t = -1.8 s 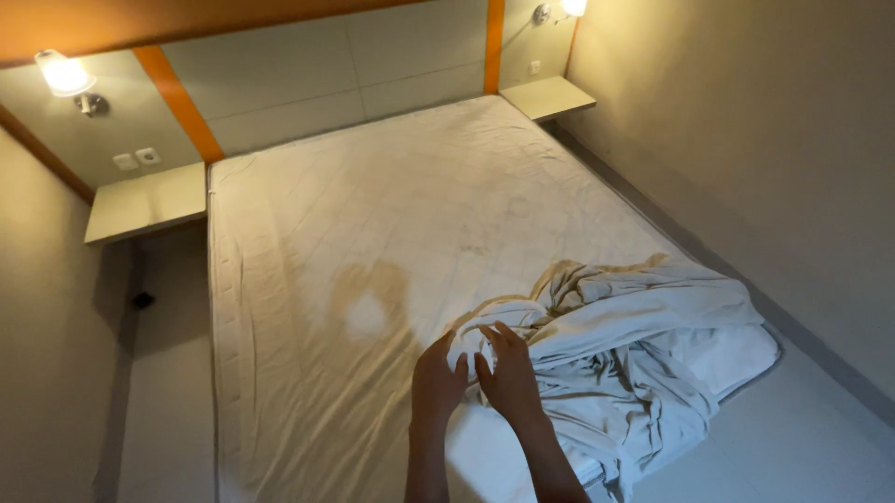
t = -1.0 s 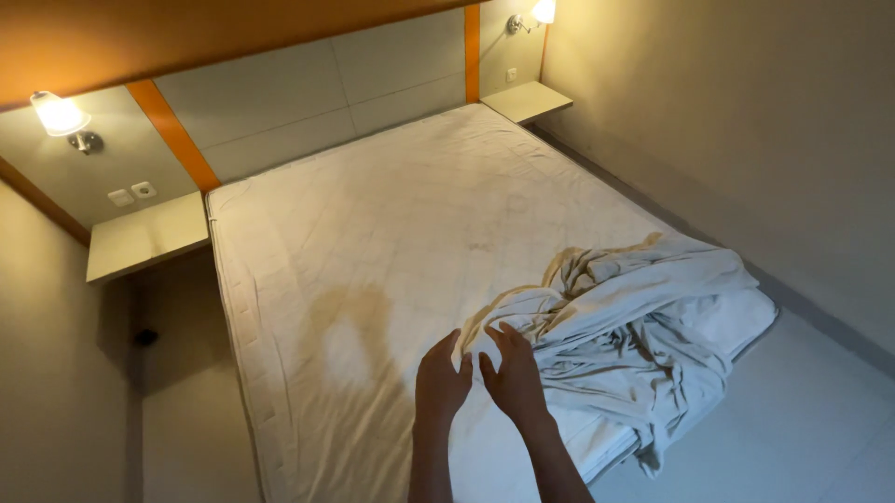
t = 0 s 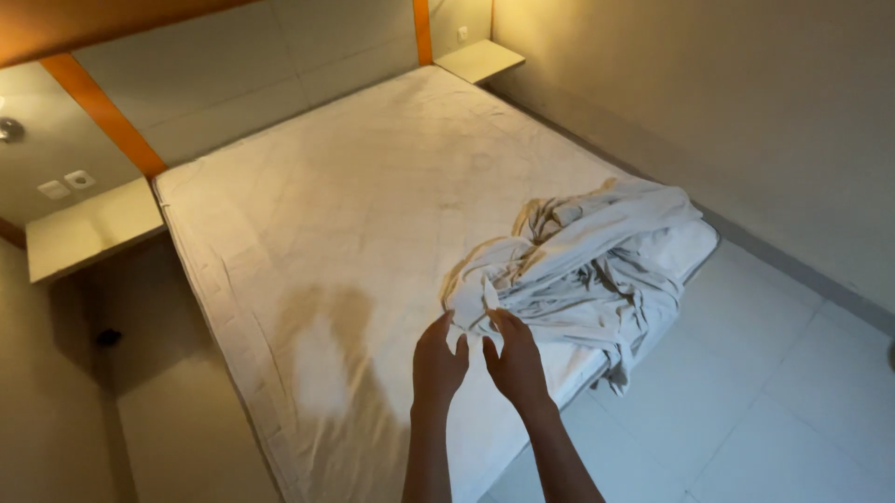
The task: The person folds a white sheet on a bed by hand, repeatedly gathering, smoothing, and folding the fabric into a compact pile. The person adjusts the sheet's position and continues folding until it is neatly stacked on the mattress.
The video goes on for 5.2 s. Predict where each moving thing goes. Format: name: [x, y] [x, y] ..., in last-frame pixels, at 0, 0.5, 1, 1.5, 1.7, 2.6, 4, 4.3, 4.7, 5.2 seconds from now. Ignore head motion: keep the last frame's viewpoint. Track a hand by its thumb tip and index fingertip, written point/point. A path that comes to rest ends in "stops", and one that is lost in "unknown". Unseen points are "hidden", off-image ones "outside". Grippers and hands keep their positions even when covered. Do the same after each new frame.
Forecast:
left hand: [463, 337]/[450, 312] [482, 335]/[466, 307] [461, 301]/[449, 275] [487, 297]/[477, 270] [511, 305]/[501, 281] [516, 355]/[506, 334] [516, 341]/[507, 320] [512, 342]/[504, 326] [510, 337]/[511, 321] [504, 346]/[509, 331]
right hand: [487, 342]/[490, 310] [523, 338]/[523, 308] [498, 307]/[505, 278] [527, 301]/[536, 275] [551, 305]/[560, 281] [536, 348]/[540, 332] [527, 344]/[527, 338] [528, 346]/[532, 342] [527, 348]/[530, 332] [524, 355]/[526, 346]

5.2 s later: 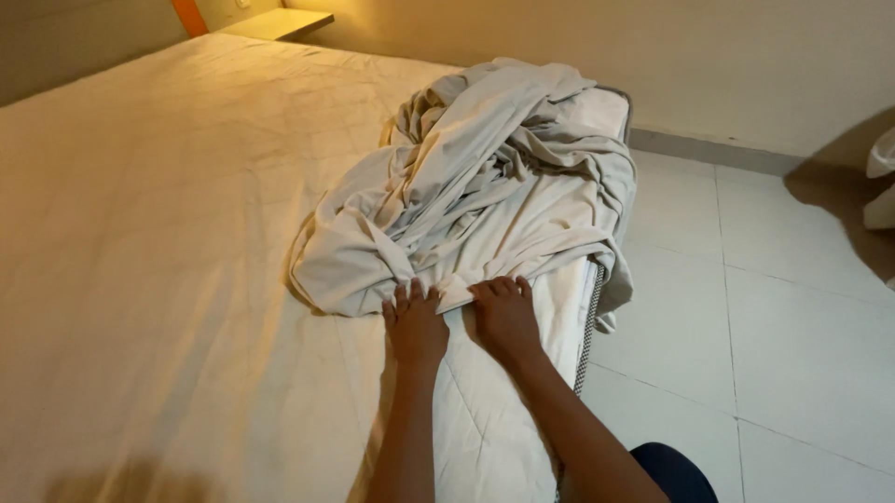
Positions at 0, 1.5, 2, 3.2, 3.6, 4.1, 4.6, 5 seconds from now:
left hand: [435, 315]/[433, 287] [476, 326]/[475, 300] [471, 339]/[460, 298] [424, 315]/[423, 298] [427, 324]/[411, 286] [484, 330]/[473, 292] [461, 313]/[462, 293] [400, 314]/[409, 293]
right hand: [476, 306]/[472, 290] [501, 325]/[500, 293] [505, 329]/[492, 300] [482, 319]/[477, 293] [481, 323]/[465, 291] [526, 311]/[520, 274] [510, 310]/[507, 278] [462, 316]/[452, 284]

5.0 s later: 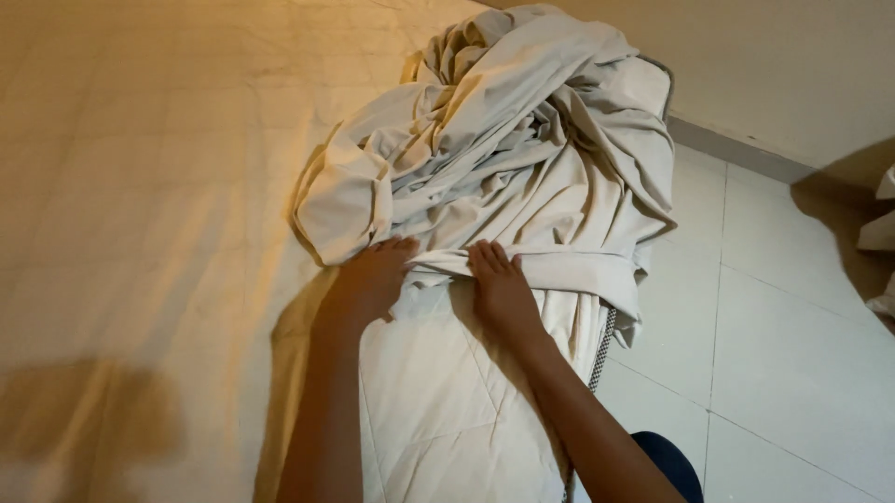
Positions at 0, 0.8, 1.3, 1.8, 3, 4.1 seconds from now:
left hand: [411, 273]/[422, 252] [514, 312]/[497, 251] [463, 288]/[485, 262] [419, 278]/[441, 250] [498, 300]/[494, 263] [396, 279]/[400, 260]
right hand: [479, 284]/[472, 249] [552, 288]/[557, 247] [547, 281]/[544, 255] [485, 275]/[487, 255] [542, 299]/[550, 269] [442, 285]/[439, 263]

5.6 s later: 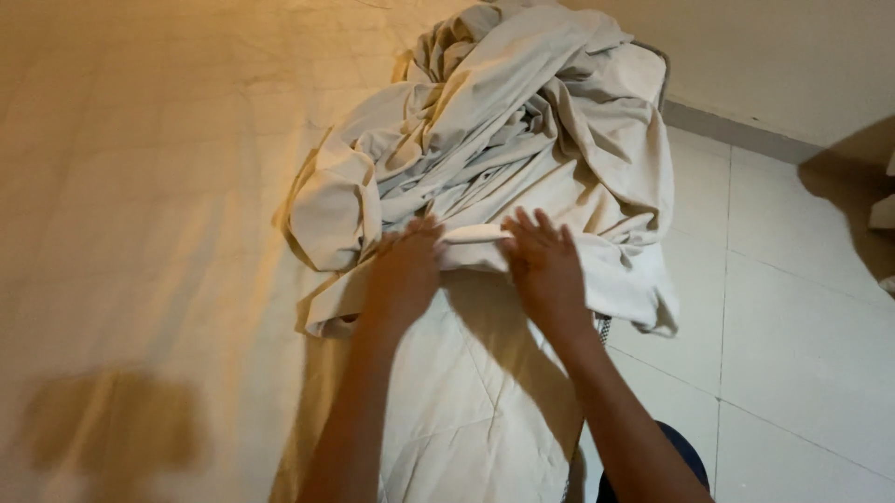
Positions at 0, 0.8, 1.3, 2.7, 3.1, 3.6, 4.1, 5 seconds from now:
left hand: [439, 250]/[442, 230] [419, 272]/[412, 227] [537, 311]/[511, 262] [386, 265]/[374, 241] [492, 287]/[498, 240] [507, 292]/[504, 268] [407, 273]/[407, 242] [499, 280]/[483, 229]
right hand: [507, 246]/[506, 224] [466, 277]/[461, 247] [567, 321]/[587, 277] [427, 296]/[429, 264] [502, 292]/[505, 272] [550, 301]/[544, 273] [475, 271]/[459, 233] [534, 296]/[522, 247]

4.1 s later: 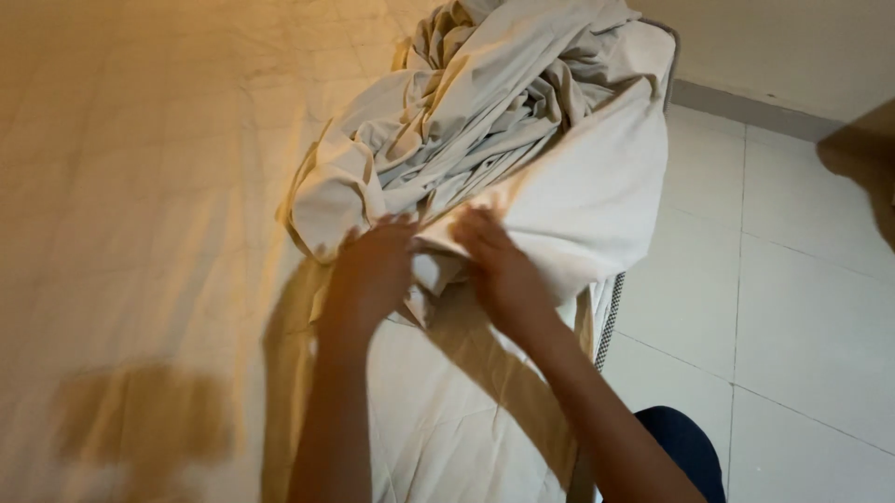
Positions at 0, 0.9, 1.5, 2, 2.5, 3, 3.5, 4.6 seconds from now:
left hand: [408, 267]/[408, 235] [500, 273]/[484, 221] [483, 288]/[499, 253] [424, 291]/[422, 295] [428, 307]/[407, 301] [554, 301]/[544, 256] [704, 342]/[704, 299] outside
right hand: [477, 264]/[459, 225] [537, 288]/[525, 239] [544, 288]/[547, 249] [468, 292]/[459, 249] [438, 306]/[435, 263] [563, 307]/[575, 265] [757, 355]/[794, 323] outside

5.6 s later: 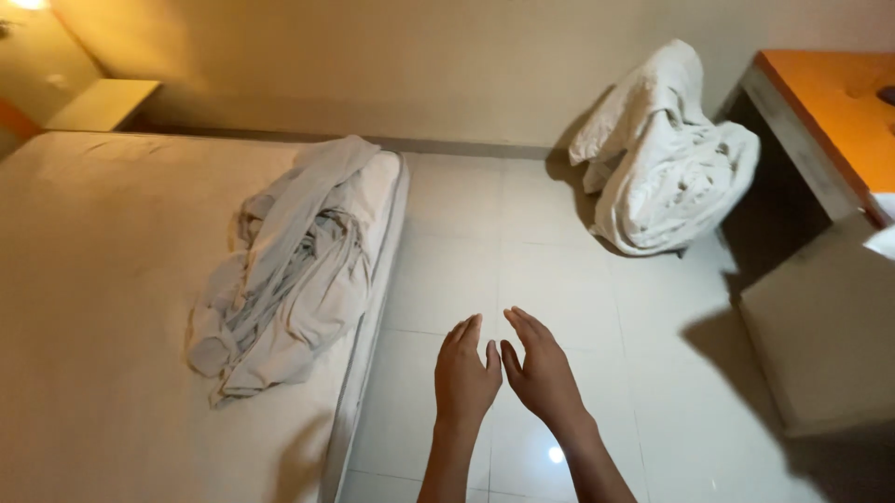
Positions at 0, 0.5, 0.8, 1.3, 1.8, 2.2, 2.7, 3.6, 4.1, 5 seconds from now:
left hand: [491, 340]/[475, 315] [415, 390]/[390, 367] [309, 464]/[277, 442] [223, 501]/[184, 489] outside outside outside outside outside outside
right hand: [503, 344]/[507, 311] [432, 385]/[425, 349] [322, 461]/[306, 419] [230, 500]/[201, 468] outside/[128, 489] outside outside outside outside outside

